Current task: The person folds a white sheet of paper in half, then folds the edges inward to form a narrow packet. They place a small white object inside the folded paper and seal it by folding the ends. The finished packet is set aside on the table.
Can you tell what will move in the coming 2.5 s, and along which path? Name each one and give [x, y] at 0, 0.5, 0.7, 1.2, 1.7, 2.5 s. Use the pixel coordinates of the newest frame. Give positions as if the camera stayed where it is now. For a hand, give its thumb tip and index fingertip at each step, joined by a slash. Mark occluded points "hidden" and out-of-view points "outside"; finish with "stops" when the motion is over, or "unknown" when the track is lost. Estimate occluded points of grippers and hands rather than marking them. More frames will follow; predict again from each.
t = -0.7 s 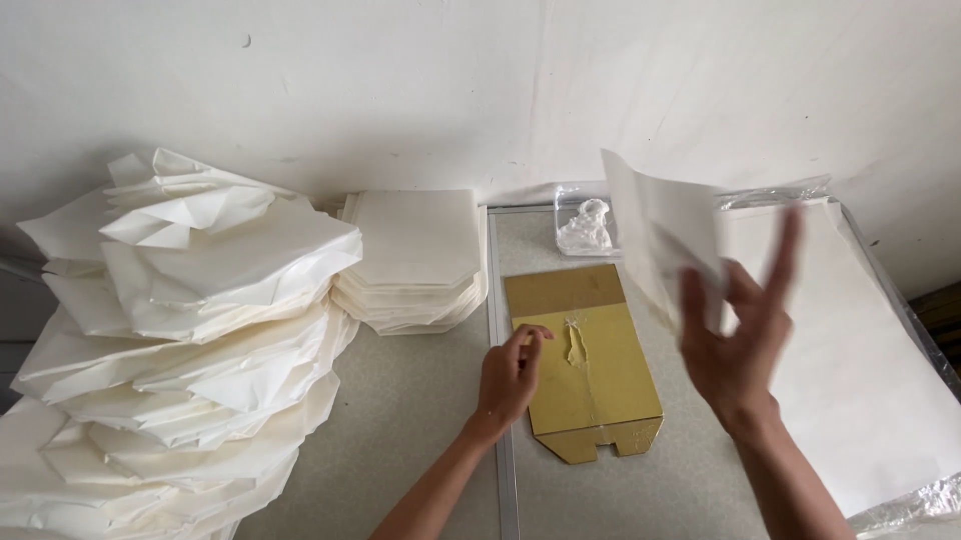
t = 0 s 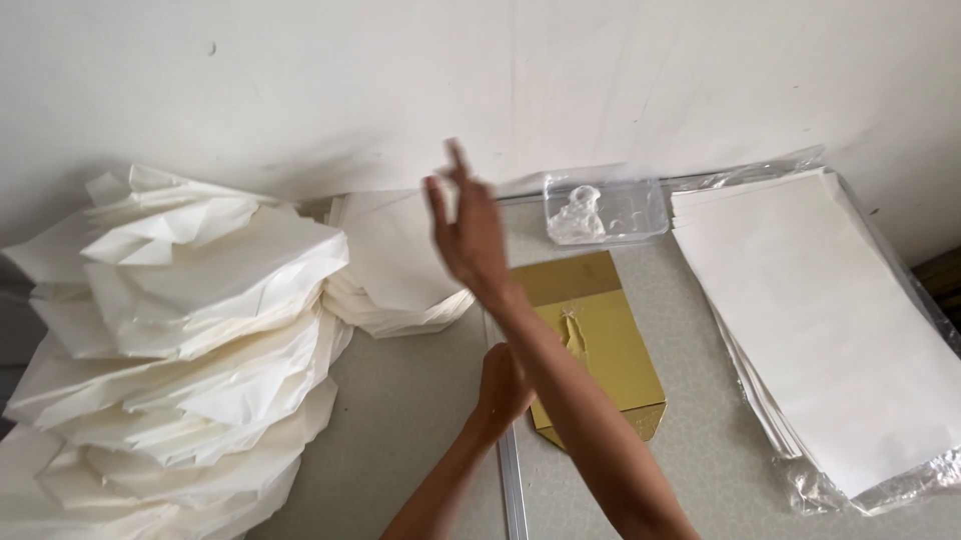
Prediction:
gold cardboard template: [590, 348] [590, 348] [590, 348] [583, 353] [591, 354] [603, 329]
flat white paper sheet: [818, 322] [818, 322] [818, 322] [818, 322] [818, 322] [842, 342]
left hand: [525, 362]/[529, 375] [529, 369]/[534, 375] [530, 367]/[534, 374] [549, 351]/[555, 352] [577, 371]/[576, 352] [607, 401]/[620, 386]
right hand: [426, 188]/[448, 145] [410, 280]/[448, 201] [408, 309]/[434, 214] [463, 283]/[485, 194] [706, 318]/[774, 267] [732, 325]/[755, 282]

